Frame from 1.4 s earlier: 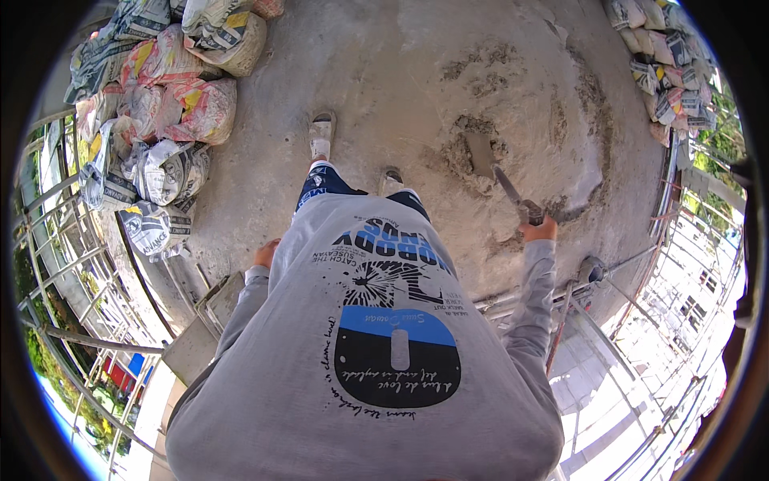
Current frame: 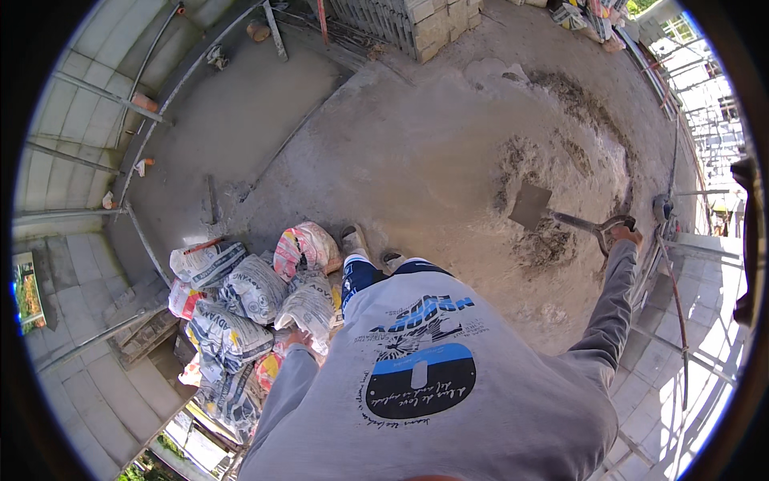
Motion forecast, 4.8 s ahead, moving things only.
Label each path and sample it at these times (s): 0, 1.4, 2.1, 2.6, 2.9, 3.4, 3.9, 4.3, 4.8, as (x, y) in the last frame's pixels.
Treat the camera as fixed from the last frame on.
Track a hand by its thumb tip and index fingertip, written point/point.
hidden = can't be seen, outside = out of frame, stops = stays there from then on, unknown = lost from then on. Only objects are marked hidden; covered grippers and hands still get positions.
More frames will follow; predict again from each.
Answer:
metal shovel with D-grip handle: (567, 219) (468, 63) (482, 165) (491, 209) (487, 200) (452, 96) (396, 121) (304, 133) (416, 114)
thin cement-coated metal rod: (392, 70) (392, 70) (393, 77) (390, 84) (373, 65) hidden hidden hidden hidden
left hand: (295, 326)/(300, 323) (290, 52)/(290, 55) (384, 67)/(384, 67) (384, 70)/(385, 70) (372, 52)/(375, 54) (355, 51)/(355, 50) (396, 131)/(386, 137) (292, 140)/(290, 137) (406, 125)/(405, 122)
right hand: (618, 224)/(620, 223) (460, 76)/(472, 75) (480, 131)/(494, 132) (517, 144)/(530, 150) (522, 157)/(530, 165) (404, 79)/(398, 75) (297, 95)/(288, 100) (204, 110)/(202, 109) (326, 81)/(329, 76)

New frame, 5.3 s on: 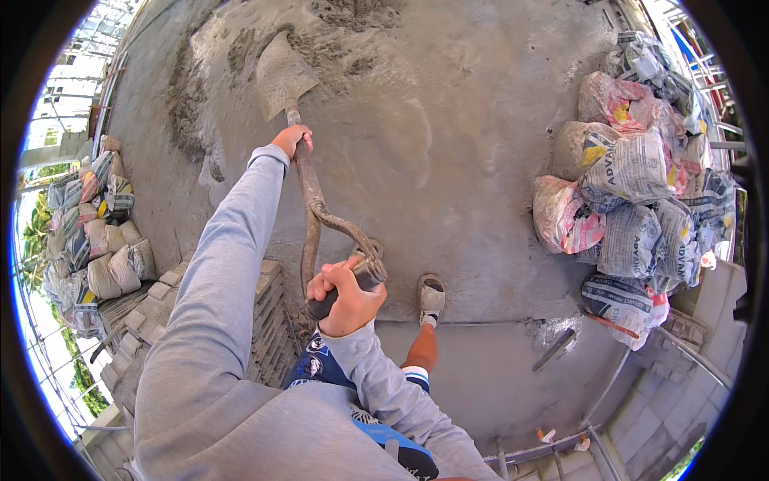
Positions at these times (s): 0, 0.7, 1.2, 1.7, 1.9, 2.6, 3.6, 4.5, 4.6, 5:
metal shovel with D-grip handle: (300, 147) (435, 335) (291, 213) (338, 237) (380, 259) (410, 267) (409, 298) (261, 191) (246, 176) (342, 243)
left hand: (312, 131)/(306, 134) (451, 341)/(449, 343) (310, 189)/(309, 193) (352, 215)/(347, 218) (394, 253)/(389, 259) (432, 287)/(430, 290) (422, 295)/(420, 300) (275, 177)/(274, 181) (262, 160)/(262, 163) (356, 227)/(353, 233)
right hand: (334, 271)/(345, 274) (499, 444)/(500, 446) (328, 331)/(336, 333) (402, 383)/(413, 376) (435, 395)/(442, 394) (457, 379)/(461, 375) (488, 417)/(494, 417) (276, 292)/(284, 293) (247, 273)/(255, 276) (428, 370)/(434, 368)

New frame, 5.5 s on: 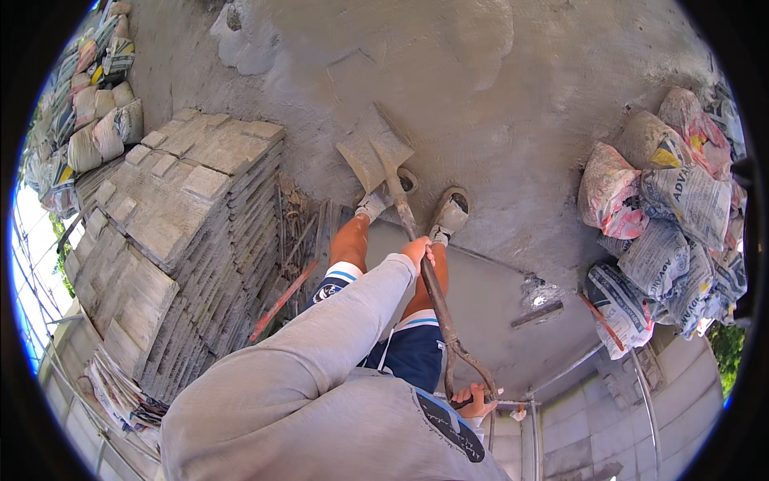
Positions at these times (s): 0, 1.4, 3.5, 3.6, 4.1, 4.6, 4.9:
metal shovel with D-grip handle: (415, 238) (273, 153) outside outside outside (600, 171) outside
left hand: (431, 240)/(427, 243) (303, 134)/(301, 139) outside outside outside (605, 189)/(603, 189) (542, 4)/(537, 2)
right hand: (476, 384)/(480, 389) (306, 278)/(314, 281) (497, 98)/(526, 100) (489, 106)/(521, 106) (550, 254)/(564, 254) (628, 344)/(624, 349) (652, 108)/(653, 114)

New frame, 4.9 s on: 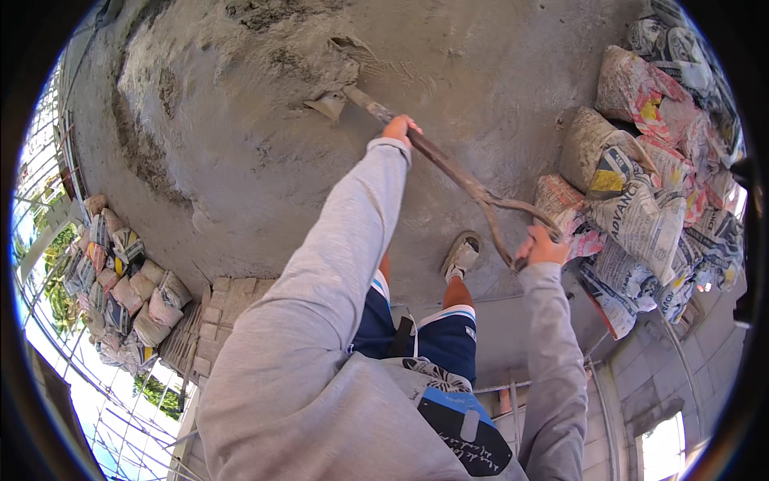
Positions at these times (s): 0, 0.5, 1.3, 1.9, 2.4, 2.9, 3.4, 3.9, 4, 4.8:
metal shovel with D-grip handle: (406, 132) (282, 158) outside outside outside outside outside outside outside hidden
left hand: (411, 119)/(406, 120) (288, 139)/(283, 150) outside outside outside outside outside outside outside unknown
right hand: (533, 228)/(533, 235) (421, 271)/(428, 274) (623, 89)/(624, 101) outside outside unknown

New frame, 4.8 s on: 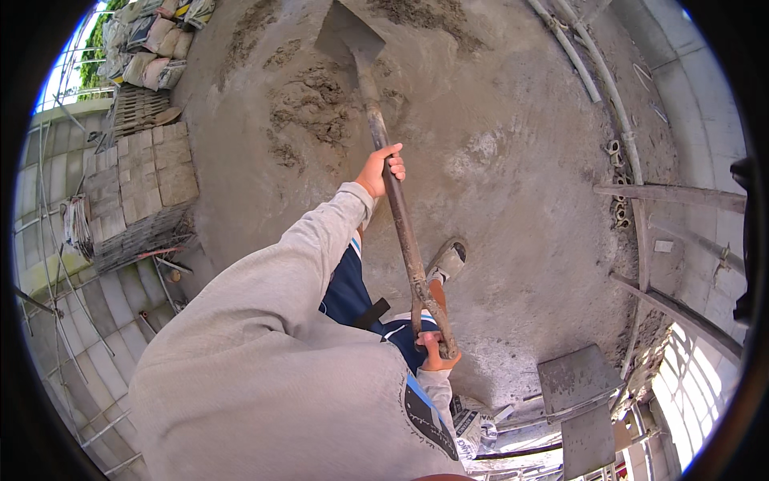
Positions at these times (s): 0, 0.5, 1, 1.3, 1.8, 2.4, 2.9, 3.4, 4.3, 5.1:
metal shovel with D-grip handle: (384, 156) (466, 179) (391, 98) (305, 76) (232, 112) (233, 196) (209, 248) (204, 244) (159, 223) (146, 228)
left hand: (399, 146)/(391, 155) (483, 186)/(481, 189) (408, 105)/(402, 107) (334, 79)/(330, 83) (294, 214)/(301, 219) (401, 375)/(398, 367) (306, 382)/(312, 379) (213, 339)/(217, 337) (216, 336)/(219, 336) (137, 253)/(140, 253)
right hand: (427, 335)/(431, 338) (548, 305)/(543, 314) (468, 176)/(471, 179) (320, 148)/(320, 137) (278, 155)/(274, 153) (283, 239)/(276, 230) (228, 270)/(227, 251) (212, 259)/(211, 241) (155, 228)/(157, 220) (146, 248)/(147, 245)

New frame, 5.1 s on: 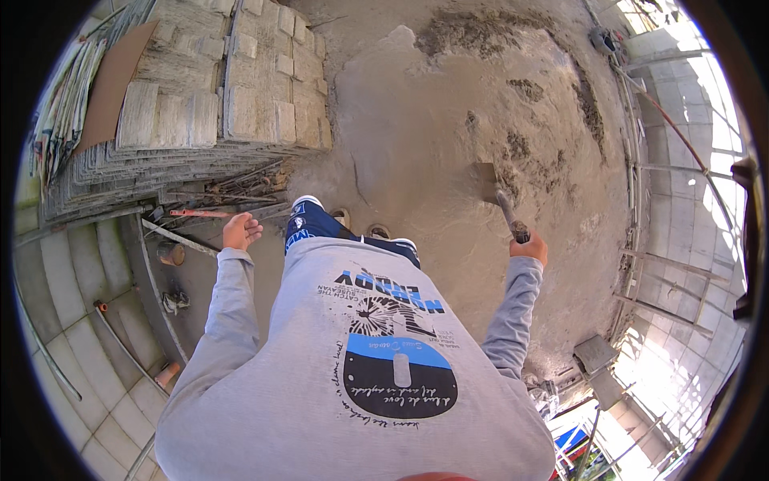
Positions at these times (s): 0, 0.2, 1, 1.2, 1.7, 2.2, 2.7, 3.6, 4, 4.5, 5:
metal shovel with D-grip handle: (505, 204) (491, 198) (357, 217) (333, 243) (336, 208) (389, 115) (473, 101) (339, 230) (339, 155) (373, 89) (416, 109)
left hand: (244, 216)/(247, 217) (252, 177)/(256, 181) (368, 222)/(363, 225) (338, 251)/(335, 252) (339, 211)/(338, 212) (386, 119)/(383, 120) (473, 101)/(470, 101) (342, 242)/(340, 244) (341, 164)/(339, 168) (373, 89)/(370, 91) (421, 106)/(419, 105)
right hand: (515, 239)/(522, 235) (475, 231)/(485, 227) (324, 320)/(327, 325) (304, 351)/(304, 355) (309, 303)/(309, 306) (325, 183)/(325, 185) (438, 143)/(431, 149) (322, 328)/(322, 333) (326, 238)/(329, 242) (327, 146)/(322, 149) (359, 193)/(355, 199)

